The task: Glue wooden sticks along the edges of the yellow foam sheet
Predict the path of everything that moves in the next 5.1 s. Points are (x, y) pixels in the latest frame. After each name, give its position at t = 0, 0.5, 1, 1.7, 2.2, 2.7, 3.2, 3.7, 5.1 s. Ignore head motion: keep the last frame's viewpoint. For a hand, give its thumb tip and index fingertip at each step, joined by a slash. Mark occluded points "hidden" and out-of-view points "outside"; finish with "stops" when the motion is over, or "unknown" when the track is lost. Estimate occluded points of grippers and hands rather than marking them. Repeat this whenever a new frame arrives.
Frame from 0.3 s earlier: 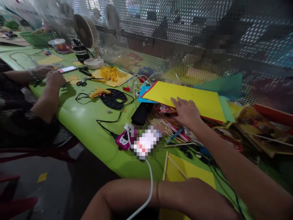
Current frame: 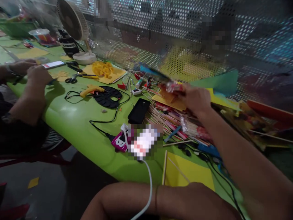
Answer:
stack of colored foam sheets: (183, 87) (186, 83) (185, 90) (180, 93) stops
thin wooden stick: (187, 180) (187, 179) (187, 180) (187, 181) (187, 181) (187, 179) (186, 174) (185, 172) (186, 156)
orange-handled cutting pliers: hidden hidden hidden hidden hidden (222, 141) (222, 141) (225, 143) (221, 155)
red plastic packet of skewers: (195, 130) (195, 130) (195, 130) (195, 130) (196, 129) (199, 118) (202, 125) (210, 131) (210, 131)
left hand: outside outside outside outside outside outside outside/(222, 218) (229, 215)/(221, 212) (218, 156)/(215, 160)
right hand: (178, 93)/(182, 89) (178, 91)/(183, 86) (183, 101)/(178, 95) (181, 113)/(176, 100) (215, 138)/(207, 123) (215, 124)/(214, 120) (223, 135)/(219, 125) (220, 147)/(221, 143) (244, 175)/(234, 172)

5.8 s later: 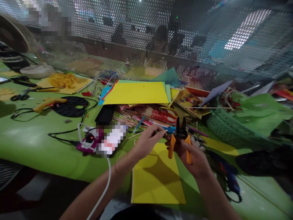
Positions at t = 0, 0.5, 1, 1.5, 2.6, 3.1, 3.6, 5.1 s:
thin wooden stick: (149, 137) (149, 140) (148, 141) (148, 142) stops
orange-handled cutting pliers: (180, 141) (174, 141) stops
left hand: (164, 131)/(164, 135) (165, 134)/(164, 138) (163, 136)/(164, 139) (164, 136)/(164, 139) (165, 136)/(162, 144) (165, 137)/(162, 141) (164, 136)/(163, 141) (164, 137)/(162, 143)
right hand: (181, 142)/(176, 135) (170, 148)/(169, 135) (168, 149)/(165, 137) (168, 149)/(165, 140) (168, 146)/(166, 140) (168, 146)/(165, 141) (168, 145)/(168, 144) (168, 146)/(166, 141)

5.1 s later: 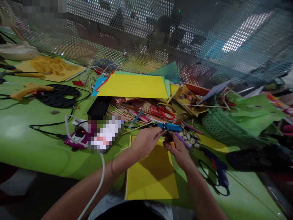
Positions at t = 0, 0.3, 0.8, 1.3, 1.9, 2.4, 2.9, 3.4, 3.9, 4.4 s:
left hand: (162, 133)/(159, 140) (162, 133)/(159, 139) (162, 133)/(162, 135) (163, 133)/(164, 136) (163, 133)/(163, 137) stops

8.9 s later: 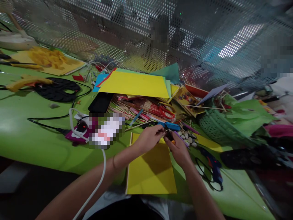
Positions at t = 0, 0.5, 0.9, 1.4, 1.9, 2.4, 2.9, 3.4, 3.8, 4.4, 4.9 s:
right hand: (165, 138)/(164, 137) (165, 137)/(163, 133) (166, 138)/(164, 136) (164, 138)/(163, 135) (166, 138)/(162, 134) (165, 138)/(163, 137) (164, 137)/(163, 135) (165, 137)/(164, 134) (165, 138)/(164, 136) (166, 138)/(163, 134) (167, 136)/(167, 142)

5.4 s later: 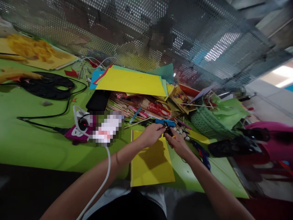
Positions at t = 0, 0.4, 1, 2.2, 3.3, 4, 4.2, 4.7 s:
thin wooden stick: (151, 134) (152, 136) (153, 136) (152, 133) (154, 112) (154, 119) (156, 121) (149, 122)
orange-handled cutting pliers: (171, 135) (172, 135) (173, 135) (175, 131) (151, 105) (155, 108) stops
left hand: (167, 129)/(162, 134) (168, 133)/(163, 137) (169, 133)/(167, 138) (171, 129)/(168, 134) (157, 113)/(154, 115) (158, 121)/(159, 121) (160, 124)/(160, 125) (163, 120)/(161, 122)

